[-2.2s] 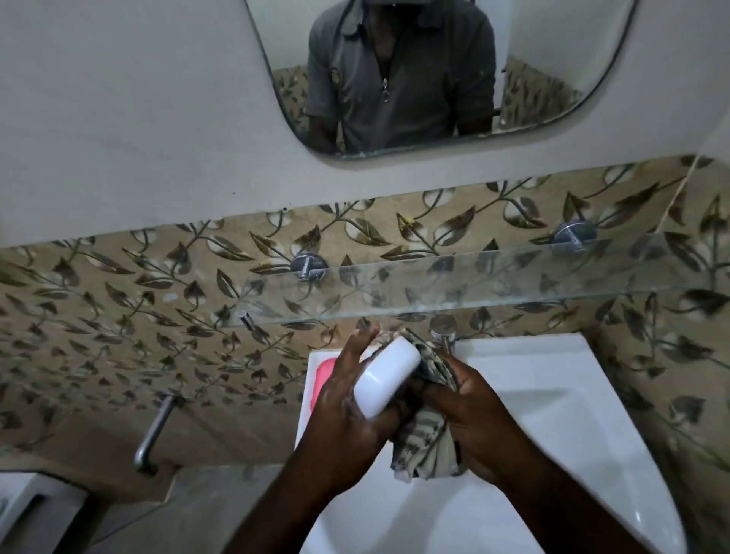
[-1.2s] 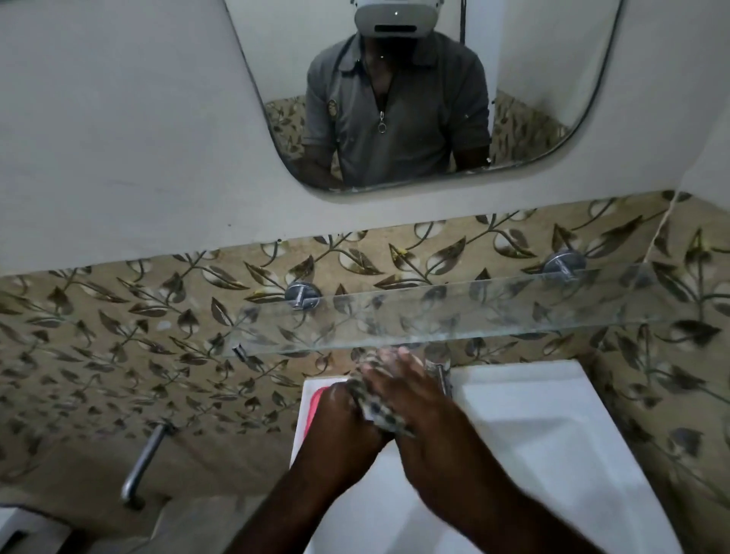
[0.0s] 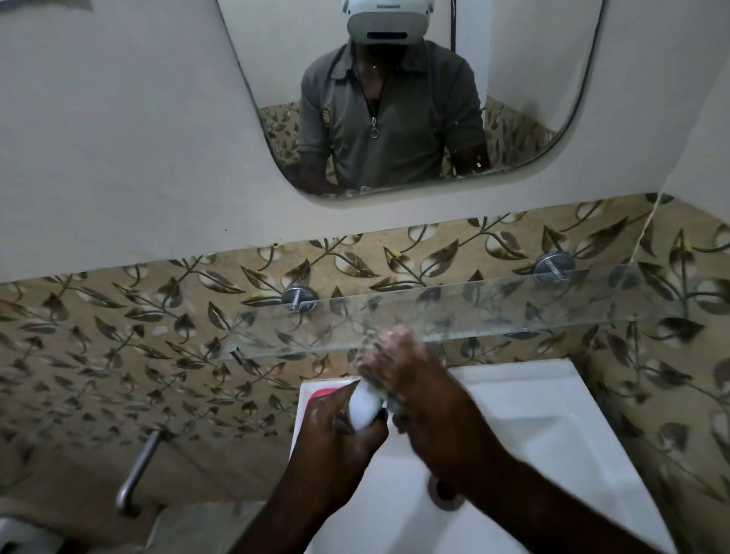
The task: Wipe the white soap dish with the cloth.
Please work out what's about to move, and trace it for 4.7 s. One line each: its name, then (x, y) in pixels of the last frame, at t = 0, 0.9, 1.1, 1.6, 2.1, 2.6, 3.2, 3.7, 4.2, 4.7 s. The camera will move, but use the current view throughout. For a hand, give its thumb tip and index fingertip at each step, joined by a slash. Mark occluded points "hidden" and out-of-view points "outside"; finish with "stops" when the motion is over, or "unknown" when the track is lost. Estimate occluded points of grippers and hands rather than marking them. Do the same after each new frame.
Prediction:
white soap dish: (365, 404) (394, 344) (384, 403) (407, 429) (388, 411) hidden hidden (379, 406) (380, 384) (366, 387)
checked cloth: (376, 371) (348, 412) (419, 371) (448, 430) (436, 413) (369, 432) (350, 412) (392, 386) (421, 445) (425, 430)
left hand: (391, 415)/(396, 412) (383, 412)/(384, 409) (388, 427)/(394, 423) (423, 448)/(422, 390) (399, 437)/(388, 433) (387, 431)/(399, 403) (380, 412)/(386, 385) (397, 425)/(403, 419) (410, 412)/(404, 391) (381, 415)/(383, 391)
right hand: (413, 392)/(368, 352) (383, 410)/(345, 368) (424, 377)/(392, 324) (431, 395)/(417, 363) (426, 389)/(407, 363) (404, 415)/(369, 398) (388, 398)/(349, 378) (415, 382)/(381, 354) (399, 415)/(390, 383) (399, 389)/(398, 356)

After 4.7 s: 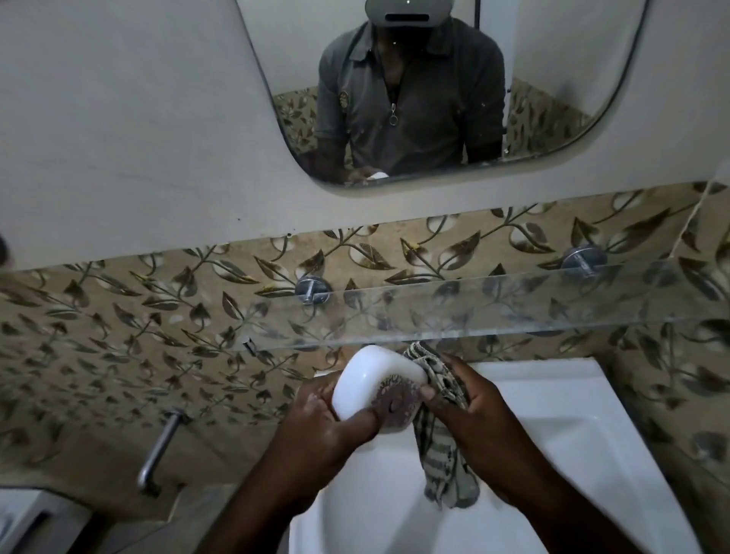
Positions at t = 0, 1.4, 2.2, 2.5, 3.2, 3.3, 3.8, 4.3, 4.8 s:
white soap dish: (380, 387) (382, 391) (392, 399) (401, 396) (404, 392) (405, 395) (422, 388) (382, 362) (365, 359)
checked cloth: (441, 432) (404, 365) (423, 378) (440, 386) (440, 370) (448, 375) (453, 334) (411, 329) (395, 325)
left hand: (396, 417)/(398, 391) (391, 416)/(387, 416) (395, 432)/(390, 438) (402, 441)/(394, 454) (445, 385)/(358, 324) (435, 389)/(377, 317) (415, 349)/(425, 316) (365, 325)/(381, 298) (343, 322)/(368, 298)
right hand: (415, 388)/(414, 353) (432, 382)/(391, 337) (438, 393)/(405, 336) (436, 388)/(411, 346) (425, 367)/(429, 330) (441, 371)/(441, 343) (459, 353)/(435, 313) (425, 351)/(401, 302) (405, 350)/(384, 310)

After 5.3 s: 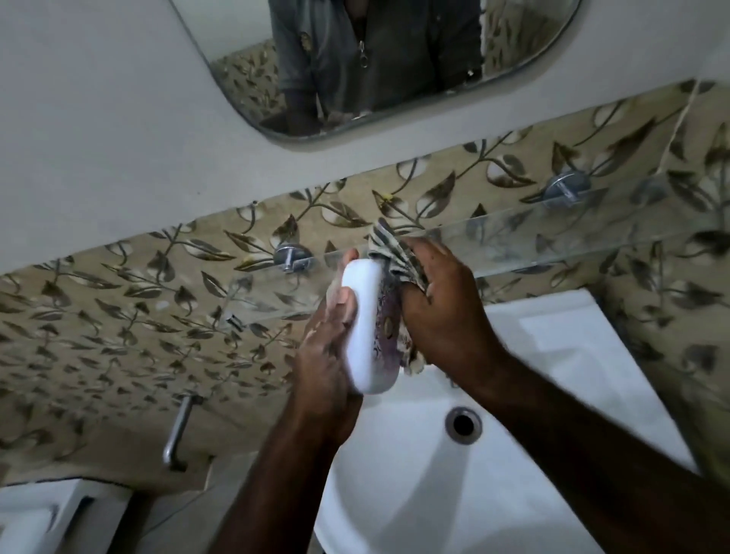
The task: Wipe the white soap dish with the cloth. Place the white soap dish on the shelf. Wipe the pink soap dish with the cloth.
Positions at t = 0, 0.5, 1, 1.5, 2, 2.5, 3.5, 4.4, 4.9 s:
white soap dish: (371, 326) (497, 231) (483, 218) (469, 228) stops
checked cloth: (398, 260) (490, 334) (482, 348) (410, 399) (371, 386) (379, 388) (345, 400) (333, 383) (311, 369)
pink soap dish: (311, 375) (311, 375) (311, 375) (311, 375) (296, 371) (267, 370) (232, 424) (216, 432) (212, 443)
left hand: (354, 292)/(361, 257) (522, 243)/(509, 205) (502, 205)/(483, 179) (357, 380)/(362, 377) (327, 376)/(316, 373) (320, 364)/(320, 371) (307, 367)/(357, 358) (314, 357)/(359, 351) (319, 364)/(347, 363)
right hand: (405, 287)/(387, 243) (507, 300)/(493, 283) (476, 331)/(471, 312) (403, 386)/(395, 374) (367, 377)/(360, 371) (374, 374)/(367, 369) (326, 380)/(320, 374) (322, 395)/(317, 381) (302, 379)/(301, 357)

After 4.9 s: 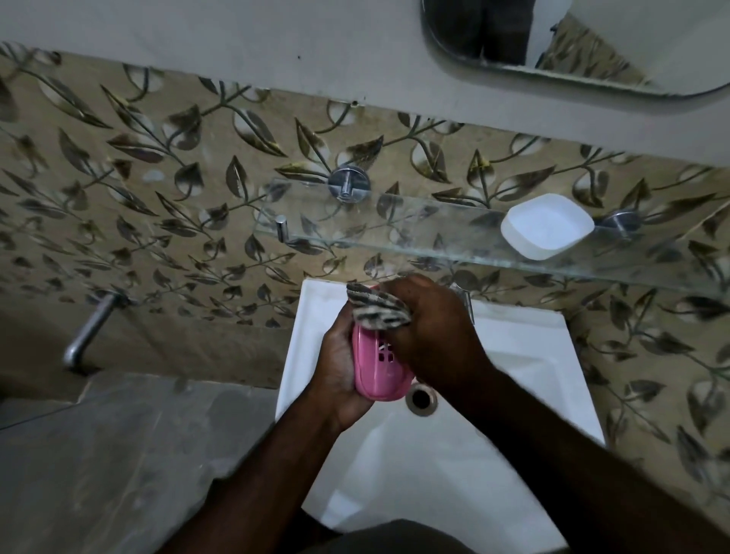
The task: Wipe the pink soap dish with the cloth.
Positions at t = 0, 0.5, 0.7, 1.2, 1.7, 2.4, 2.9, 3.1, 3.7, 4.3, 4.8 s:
checked cloth: (379, 307) (375, 308) (370, 367) (403, 280) (412, 287) (416, 290) (416, 308) (443, 344) (412, 300) (414, 349) (397, 349)
pink soap dish: (382, 354) (377, 348) (370, 317) (389, 334) (390, 329) (394, 329) (386, 328) (374, 308) (386, 324) (388, 316) (390, 315)
left hand: (363, 305)/(403, 313) (361, 295)/(403, 304) (346, 280)/(391, 300) (368, 290)/(405, 300) (369, 284)/(411, 297) (378, 275)/(408, 297) (369, 277)/(400, 296) (339, 261)/(394, 283) (372, 275)/(403, 291) (369, 270)/(397, 290) (361, 271)/(407, 298)
right hand: (369, 315)/(366, 292) (365, 318)/(367, 301) (362, 378)/(358, 374) (392, 279)/(400, 277) (398, 293)/(400, 292) (413, 295)/(417, 298) (415, 318)/(415, 322) (428, 319)/(425, 317) (414, 310)/(404, 289) (415, 355)/(420, 367) (411, 362)/(386, 333)

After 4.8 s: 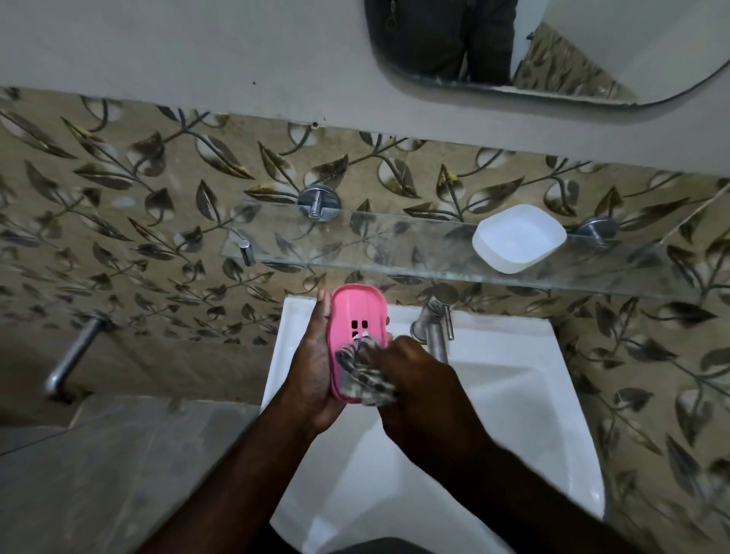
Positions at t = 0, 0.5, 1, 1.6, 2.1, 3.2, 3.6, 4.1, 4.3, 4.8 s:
checked cloth: (364, 372) (348, 394) (378, 345) (379, 351) (365, 392) (363, 354) (412, 380) (384, 360) (386, 398) (390, 429)
pink soap dish: (358, 337) (350, 326) (354, 332) (358, 324) (358, 330) (361, 351) (358, 350) (358, 349) (357, 363) (370, 359)
left hand: (327, 293)/(380, 316) (323, 282)/(377, 308) (336, 287)/(366, 299) (342, 278)/(370, 298) (342, 289)/(370, 312) (346, 303)/(384, 327) (331, 306)/(380, 328) (337, 309)/(373, 323) (337, 320)/(370, 339) (351, 318)/(371, 331)
right hand: (379, 385)/(353, 356) (369, 399)/(330, 373) (382, 352)/(373, 354) (381, 349)/(382, 338) (355, 384)/(358, 395) (368, 365)/(361, 347) (403, 374)/(402, 370) (383, 371)/(387, 375) (386, 398)/(392, 412) (372, 411)/(373, 420)

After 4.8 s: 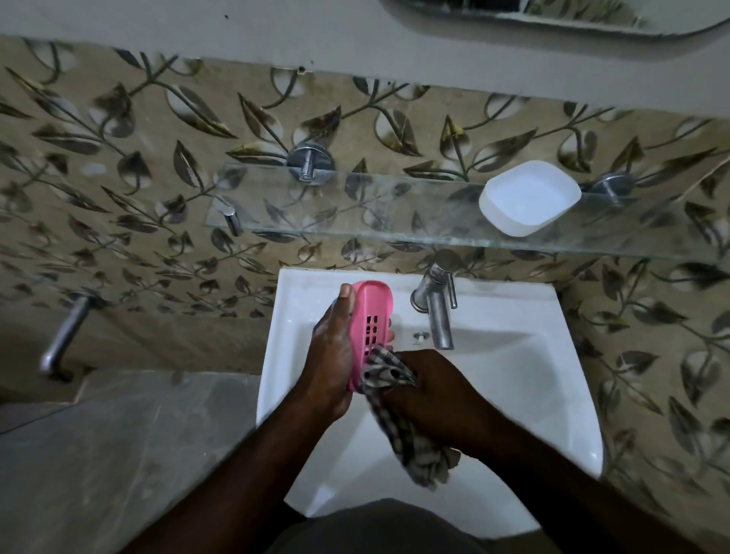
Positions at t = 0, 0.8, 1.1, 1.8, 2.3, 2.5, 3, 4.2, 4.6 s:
checked cloth: (394, 402) (395, 354) (399, 364) (389, 303) (398, 270) (402, 300) (366, 358) (388, 338) (423, 324)
pink soap dish: (371, 331) (369, 321) (376, 321) (363, 329) (371, 310) (367, 330) (357, 322) (366, 336) (374, 324)
left hand: (349, 289)/(371, 302) (347, 281)/(382, 296) (358, 279)/(387, 298) (347, 274)/(400, 281) (353, 262)/(392, 280) (356, 281)/(391, 302) (329, 279)/(382, 307) (345, 291)/(373, 301) (359, 280)/(385, 294)
right hand: (375, 384)/(376, 393) (402, 366)/(387, 343) (405, 375)/(400, 350) (368, 291)/(373, 288) (394, 279)/(402, 268) (393, 301)/(389, 294) (373, 369)/(344, 342) (389, 343)/(395, 357) (405, 319)/(405, 309)

